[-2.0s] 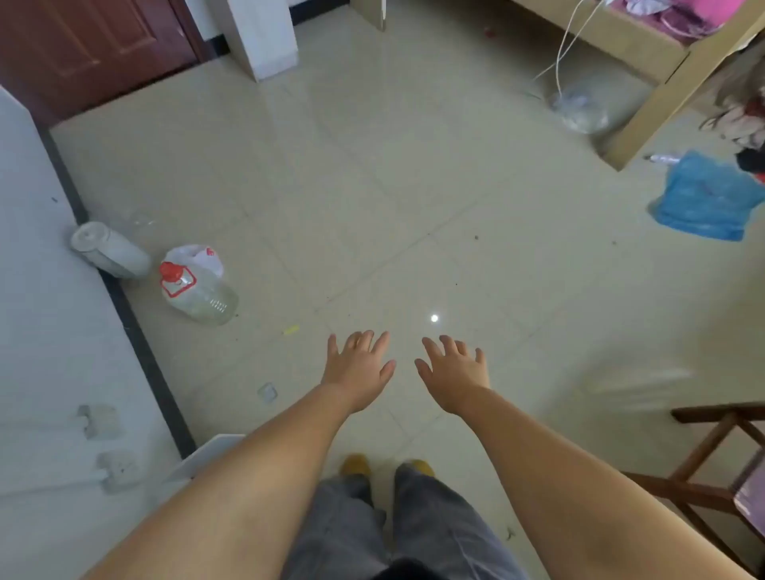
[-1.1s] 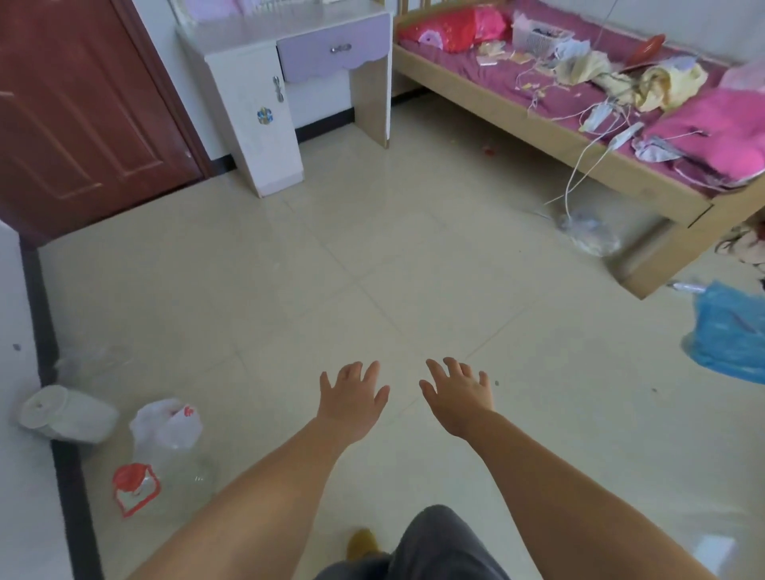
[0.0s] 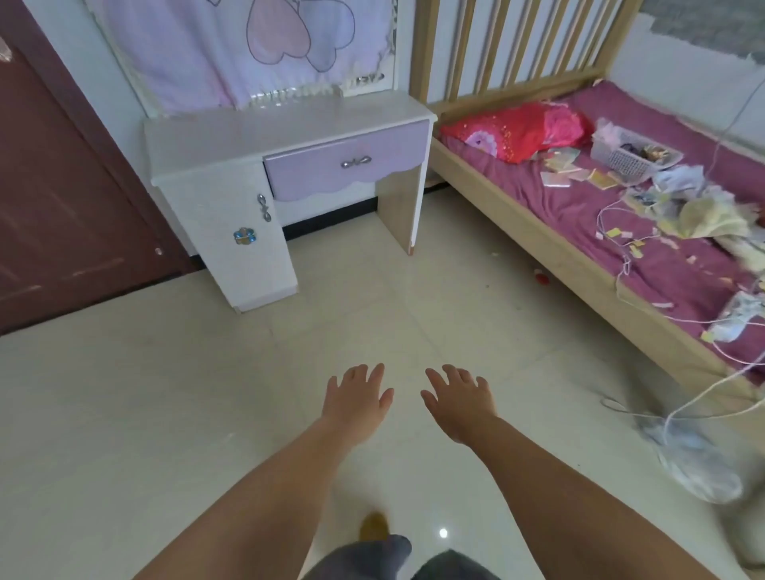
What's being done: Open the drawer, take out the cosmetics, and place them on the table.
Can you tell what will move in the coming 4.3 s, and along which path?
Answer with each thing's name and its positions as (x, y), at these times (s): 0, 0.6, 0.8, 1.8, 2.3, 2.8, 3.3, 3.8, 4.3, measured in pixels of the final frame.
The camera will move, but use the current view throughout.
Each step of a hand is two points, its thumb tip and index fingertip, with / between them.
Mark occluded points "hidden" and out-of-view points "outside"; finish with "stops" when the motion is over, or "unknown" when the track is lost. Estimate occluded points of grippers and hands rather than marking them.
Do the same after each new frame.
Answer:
lilac-fronted drawer: (349, 161) (349, 161) (349, 161) (358, 156) (366, 164) (366, 166) (369, 158) stops
pink tube with black ends: hidden hidden hidden hidden (404, 154) (404, 154) (404, 154) (406, 168) (388, 105)
slim pale pink tube: hidden hidden hidden hidden (406, 153) (406, 153) (406, 153) (410, 164) (397, 103)
left hand: (388, 385)/(378, 359) (384, 219)/(373, 217) (371, 198)/(365, 205) (351, 172)/(353, 173) (365, 190)/(363, 194) (369, 195)/(363, 201) (402, 150)/(404, 156) (403, 167)/(399, 165) (383, 104)/(383, 101)
right hand: (425, 389)/(429, 366) (415, 206)/(414, 201) (398, 182)/(397, 178) (372, 166)/(368, 171) (387, 184)/(382, 186) (384, 191)/(382, 193) (419, 148)/(413, 154) (407, 158)/(405, 161) (394, 95)/(393, 94)

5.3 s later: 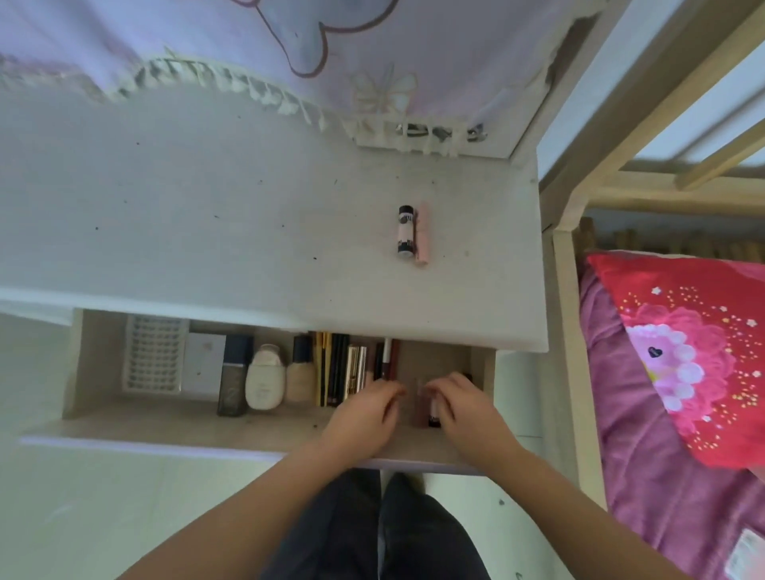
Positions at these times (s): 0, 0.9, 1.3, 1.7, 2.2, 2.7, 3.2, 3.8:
dusty rose lip gloss: (420, 403) (363, 295) (387, 234) stops
pink tube with black ends: (434, 410) (448, 312) (433, 239) stops
maroon lip pen with white tip: (386, 358) (386, 358) (386, 358) (386, 358) (381, 363) (375, 370) (361, 227) (368, 236)
red lip pencil: (394, 360) (394, 360) (394, 360) (394, 360) (394, 360) (416, 400) (380, 225) (379, 228)
left hand: (398, 400)/(407, 386) (359, 275)/(366, 253) (390, 199)/(388, 196) (370, 330)/(380, 328) (381, 357)/(387, 331) (379, 364)/(384, 337) (364, 178)/(364, 165) (390, 385)/(401, 381)
right hand: (436, 395)/(423, 384) (446, 291)/(449, 285) (438, 212)/(436, 210) (433, 341)/(422, 341) (393, 342)/(388, 338) (411, 371)/(413, 359) (379, 160)/(383, 166) (430, 341)/(422, 346)

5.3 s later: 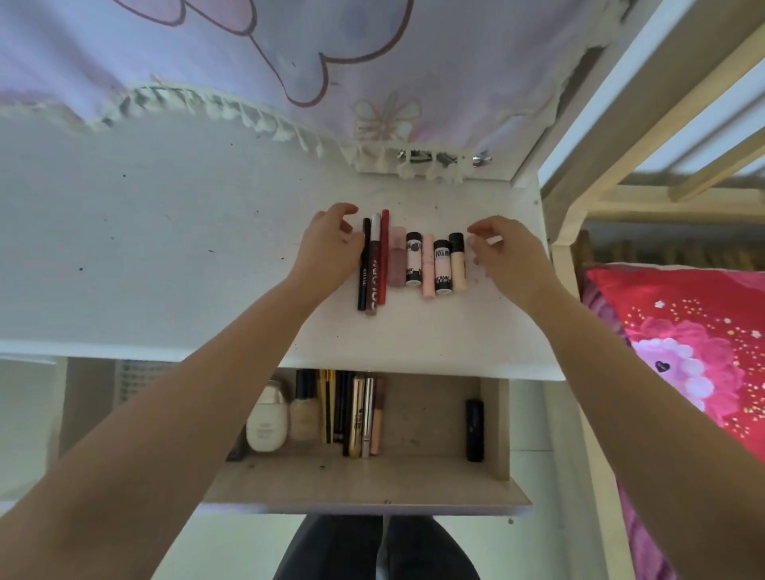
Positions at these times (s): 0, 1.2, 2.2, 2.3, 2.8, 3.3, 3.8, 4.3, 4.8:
slim peach concealer stick: (377, 421) (329, 306) (351, 258) stops
navy lipstick case: (475, 431) (489, 314) (476, 260) stops
gold mascara tube: (356, 416) (356, 416) (356, 416) (356, 416) (308, 389) (327, 251) stops
silver makeup pen: (367, 417) (367, 417) (367, 417) (367, 417) (370, 403) (354, 253) (353, 239) stops
long black eyebrow pencil: (347, 414) (347, 414) (347, 414) (347, 414) (347, 414) (347, 414) (347, 414) (375, 387) (423, 471)
left hand: (357, 228)/(358, 208) (320, 261)/(329, 246) (348, 398)/(357, 364) (349, 399)/(358, 360) (306, 365)/(308, 344) (323, 199)/(326, 195) (308, 380)/(316, 383) (339, 393)/(338, 377) (350, 435)/(343, 433)
right hand: (474, 232)/(466, 228) (502, 283)/(492, 275) (375, 397)/(370, 363) (368, 394)/(364, 364) (358, 359)/(357, 345) (342, 193)/(351, 199) (336, 397)/(335, 406) (377, 405)/(384, 403) (424, 469)/(426, 475)

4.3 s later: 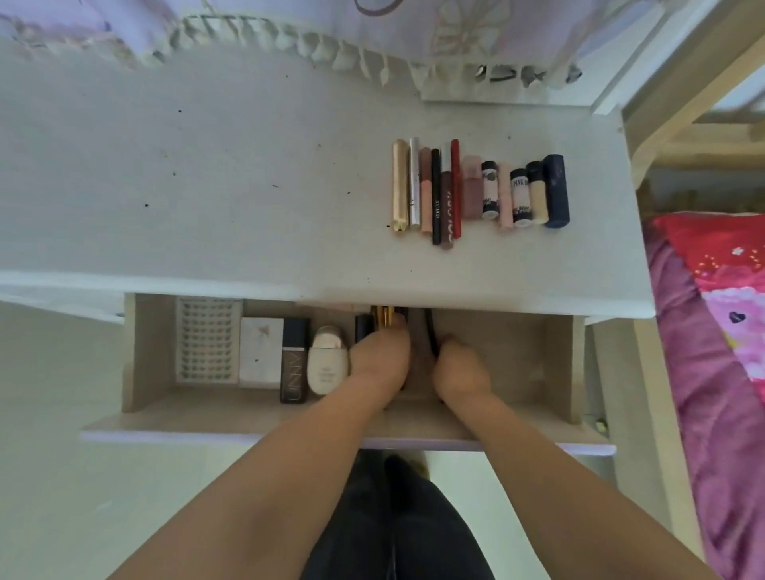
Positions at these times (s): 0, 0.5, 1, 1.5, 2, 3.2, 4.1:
slim black eyebrow pen: hidden (410, 372) (352, 185) (371, 182) stops
long black eyebrow pencil: (432, 335) (502, 406) (369, 185) (385, 192) stops
slim black eyebrow pen: hidden hidden (416, 361) (416, 361) (426, 373) (368, 192) (375, 182)
yellow brush with pale bristles: hidden hidden hidden hidden (395, 333) (351, 171) (364, 180)
small black and gold brush: hidden hidden (378, 349) (378, 349) (378, 349) (378, 349) (425, 358)
left hand: (396, 340)/(394, 325) (420, 374)/(411, 373) (354, 161)/(342, 185) (368, 189)/(358, 214) (388, 334)/(389, 333) (349, 178)/(330, 199) (376, 328)/(377, 327)
right hand: (435, 352)/(440, 351) (502, 405)/(506, 411) (362, 185)/(364, 160) (396, 210)/(395, 218) (437, 359)/(437, 374) (366, 155)/(361, 141) (427, 344)/(430, 342)

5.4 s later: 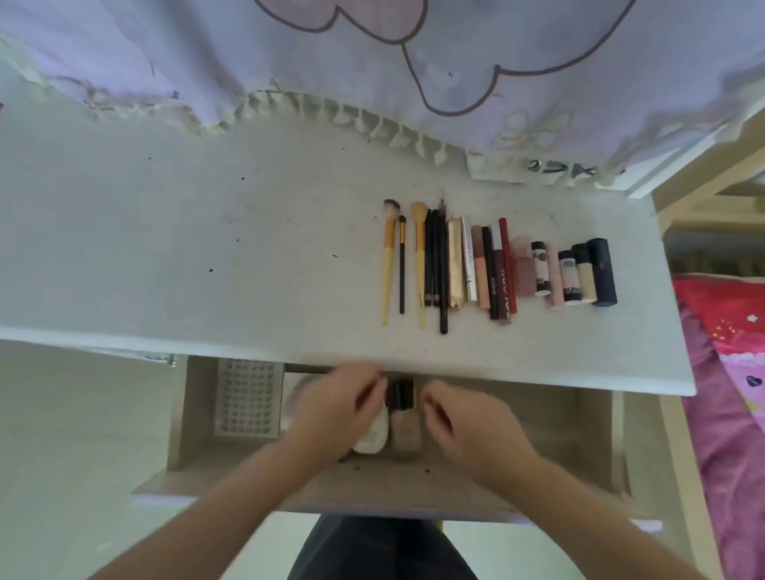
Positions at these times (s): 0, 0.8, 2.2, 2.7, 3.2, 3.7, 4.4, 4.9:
thin yellow brush: hidden (448, 396) (381, 240) (382, 252) stops
beige foundation bottle with black cap: (404, 420) (412, 427) (397, 144) (418, 144) stops
dark square foundation bottle: (336, 422) (336, 422) (336, 422) (336, 422) (336, 422) (336, 424) (310, 135) (348, 116)
white oval bottle: (373, 433) (373, 433) (373, 433) (373, 433) (373, 433) (376, 442) (375, 168) (366, 159)
left hand: (387, 381)/(378, 399) (422, 408)/(417, 390) (401, 163)/(403, 147) (357, 196)/(361, 185) (343, 396)/(348, 358) (348, 412)/(349, 377) (325, 136)/(316, 111) (353, 133)/(346, 95)
right hand: (419, 404)/(421, 407) (451, 406)/(457, 400) (381, 250)/(388, 219) (382, 278)/(380, 275) (372, 411)/(371, 387) (376, 430)/(383, 417) (375, 153)/(382, 145) (366, 150)/(381, 113)

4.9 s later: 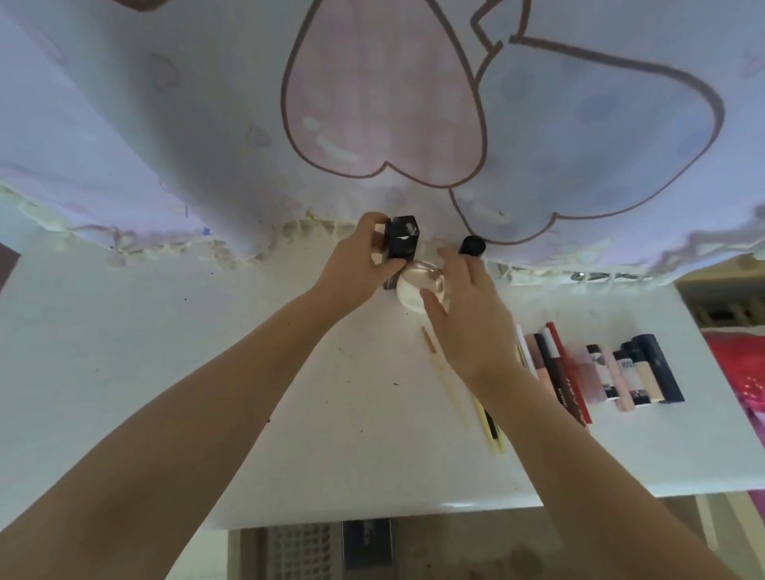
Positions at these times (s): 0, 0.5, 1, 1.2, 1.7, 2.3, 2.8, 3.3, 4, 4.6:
silver rectangular compact: (367, 544) (367, 544) (380, 559) (378, 573) (377, 427) (388, 382) (397, 383) stops
peach squeeze tube: (432, 482) (432, 482) (437, 516) (453, 533) (480, 383) (378, 287) stops
false eyelash tray: (299, 553) (299, 553) (299, 553) (299, 553) (299, 553) (299, 553) (299, 553) (305, 557) (315, 508) (311, 287)
left hand: (403, 262)/(389, 226) (384, 543)/(388, 549) (363, 552)/(365, 510) (376, 567)/(374, 538) (340, 401)/(346, 388) (355, 369)/(351, 349) (311, 563)/(292, 509) (310, 579)/(291, 511) (261, 494)/(277, 487) (279, 300)/(273, 264)
right hand: (428, 286)/(437, 249) (453, 526)/(440, 491) (465, 542)/(447, 494) (478, 555)/(470, 510) (462, 417)/(465, 386) (380, 299)/(387, 302) (349, 534)/(342, 538) (332, 546)/(324, 551) (364, 490)/(342, 453) (335, 305)/(332, 296)

